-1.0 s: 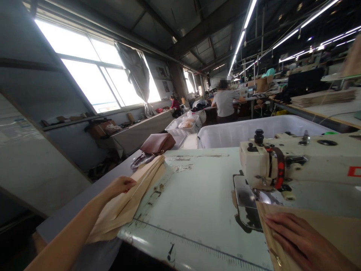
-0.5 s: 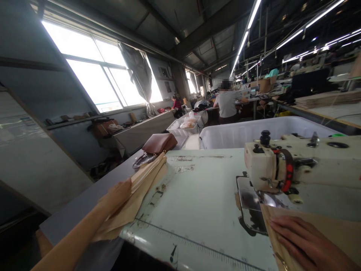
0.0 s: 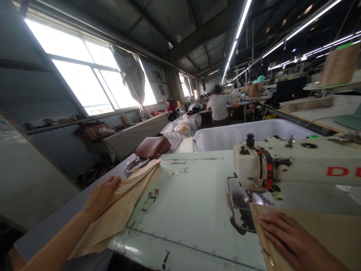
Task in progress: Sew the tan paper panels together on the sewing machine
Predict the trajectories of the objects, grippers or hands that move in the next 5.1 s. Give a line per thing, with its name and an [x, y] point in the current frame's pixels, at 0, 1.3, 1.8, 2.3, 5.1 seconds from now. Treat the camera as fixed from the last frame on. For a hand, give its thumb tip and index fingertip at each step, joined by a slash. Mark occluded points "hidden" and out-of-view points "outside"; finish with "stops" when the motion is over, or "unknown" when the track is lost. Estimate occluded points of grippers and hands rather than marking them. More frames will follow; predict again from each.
tan paper panel with a slot: hidden [235, 237] [213, 232] [213, 223] [236, 231]
right hand: [270, 235]/[259, 225] [257, 253]/[261, 227] [258, 246]/[257, 221] [266, 235]/[259, 224] unknown

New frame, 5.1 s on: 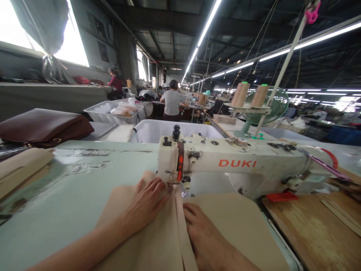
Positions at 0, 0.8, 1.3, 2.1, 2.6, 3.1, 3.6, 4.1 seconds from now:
tan paper panel with a slot: [141, 233] [125, 265] [127, 261] [134, 225] [134, 217] [131, 234] outside outside
tan paper panel with a zipper: hidden [230, 256] [232, 257] [226, 225] [223, 216] [227, 236] [236, 253] [236, 259]
left hand: [165, 196]/[168, 189] [161, 230]/[168, 210] [162, 232]/[172, 212] [170, 227]/[174, 199] [168, 225]/[175, 196] [167, 229]/[173, 203] outside outside

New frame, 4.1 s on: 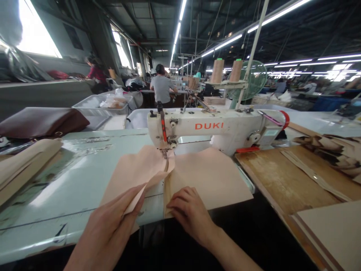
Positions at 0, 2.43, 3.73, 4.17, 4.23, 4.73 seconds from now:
tan paper panel with a slot: [134, 184] [140, 175] [139, 169] [140, 167] [140, 165] [139, 158]
tan paper panel with a zipper: [206, 181] [202, 168] [200, 163] [199, 161] [198, 160] [197, 154]
right hand: [173, 210]/[166, 209] [165, 189]/[163, 177] [169, 159]/[169, 160] [170, 160]/[169, 161] [171, 163]/[167, 164] [175, 167]/[164, 162]

